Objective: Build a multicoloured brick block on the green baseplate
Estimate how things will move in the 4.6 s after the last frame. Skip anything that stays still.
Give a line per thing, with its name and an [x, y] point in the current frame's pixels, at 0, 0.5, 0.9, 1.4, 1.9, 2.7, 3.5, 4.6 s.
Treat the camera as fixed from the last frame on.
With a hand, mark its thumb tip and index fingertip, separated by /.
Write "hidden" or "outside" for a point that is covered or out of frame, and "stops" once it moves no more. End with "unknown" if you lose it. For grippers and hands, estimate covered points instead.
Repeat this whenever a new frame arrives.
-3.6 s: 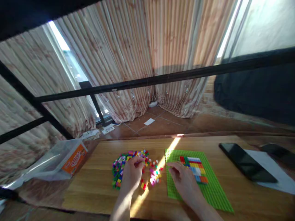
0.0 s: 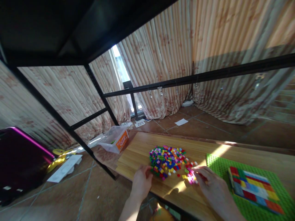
left hand: [149, 176]/[152, 170] [160, 179]/[161, 171] [157, 176]/[159, 168] [159, 172]/[161, 166] [164, 171]/[166, 168] [161, 170]/[165, 171] [198, 168]/[196, 168] [179, 170]/[183, 162]
right hand: [196, 173]/[191, 172] [196, 173]/[190, 175] [195, 175]/[190, 178] [194, 176]/[188, 178] [194, 177]/[189, 180] [194, 176]/[189, 179] [198, 167]/[193, 170] [197, 173]/[194, 173]

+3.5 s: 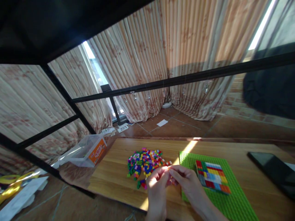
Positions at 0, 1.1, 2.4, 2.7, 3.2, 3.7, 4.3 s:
small blue brick: hidden hidden [164, 172] [169, 173] [171, 173] [169, 170] hidden
left hand: [170, 170]/[169, 170] [156, 174]/[160, 165] [159, 178]/[157, 164] [169, 177]/[165, 165] [168, 171]/[170, 178] [165, 169]/[166, 168] [166, 170]/[166, 171]

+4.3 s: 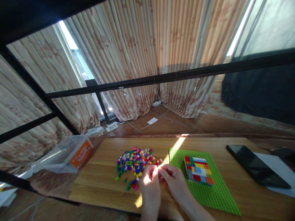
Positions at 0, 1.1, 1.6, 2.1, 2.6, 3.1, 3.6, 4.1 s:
small blue brick: hidden [161, 168] hidden hidden hidden hidden hidden [146, 188]
left hand: [157, 169]/[157, 169] [149, 166]/[150, 166] [143, 167]/[145, 162] [123, 196]/[119, 183] [134, 182]/[129, 168] [141, 172]/[141, 161] [138, 182]/[140, 172] [140, 188]/[141, 177]
right hand: [157, 168]/[158, 175] [165, 168]/[163, 171] [164, 170]/[161, 171] [167, 170]/[165, 168] [160, 176]/[155, 168] [163, 176]/[160, 176] [163, 173]/[157, 170] [163, 174]/[158, 174]

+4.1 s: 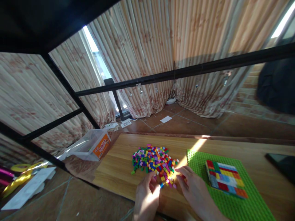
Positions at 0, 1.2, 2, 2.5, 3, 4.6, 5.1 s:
left hand: [155, 184]/[156, 174] [151, 170]/[152, 158] [156, 188]/[159, 176] [155, 187]/[160, 178] [155, 191]/[158, 175] [155, 198]/[153, 179] unknown
right hand: [180, 175]/[174, 174] [180, 175]/[174, 175] [180, 176]/[174, 175] [176, 169]/[172, 166] [174, 162]/[169, 160] [156, 151]/[152, 152] [157, 153]/[153, 151]

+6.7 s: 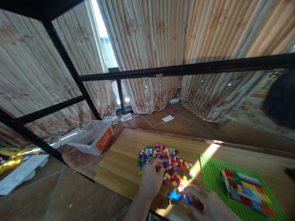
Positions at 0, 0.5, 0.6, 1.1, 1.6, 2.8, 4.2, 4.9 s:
small blue brick: [187, 200] [179, 202] stops
left hand: [162, 168]/[165, 164] [164, 191]/[169, 183] [165, 195]/[170, 188] [163, 195]/[169, 187] [161, 191]/[166, 181] [144, 168]/[137, 159] [147, 146]/[148, 142] [156, 140]/[158, 141]
right hand: [192, 205]/[189, 207] [180, 206]/[183, 209] [179, 206]/[183, 209] [187, 193]/[187, 192] [174, 173]/[175, 174] [167, 176]/[165, 180] [170, 140]/[167, 143] [182, 142]/[181, 148]

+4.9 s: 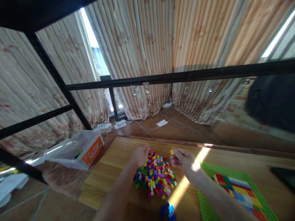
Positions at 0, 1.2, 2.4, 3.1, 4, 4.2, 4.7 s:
small yellow brick: [172, 152] [224, 183] [227, 190] hidden hidden hidden hidden
pink and blue brick stack: hidden [151, 154] [206, 180] [206, 181] [215, 183] [214, 181] [204, 179]
left hand: [148, 148]/[151, 149] [152, 156]/[153, 156] [205, 185]/[208, 184] [205, 185]/[207, 186] [222, 188]/[215, 187] [222, 184]/[218, 187] [207, 179]/[204, 187]
right hand: [173, 149]/[173, 156] [232, 183]/[219, 178] [230, 189]/[226, 193] [228, 188]/[226, 192] [224, 183]/[216, 179] [219, 181]/[213, 187] [207, 178]/[206, 189]

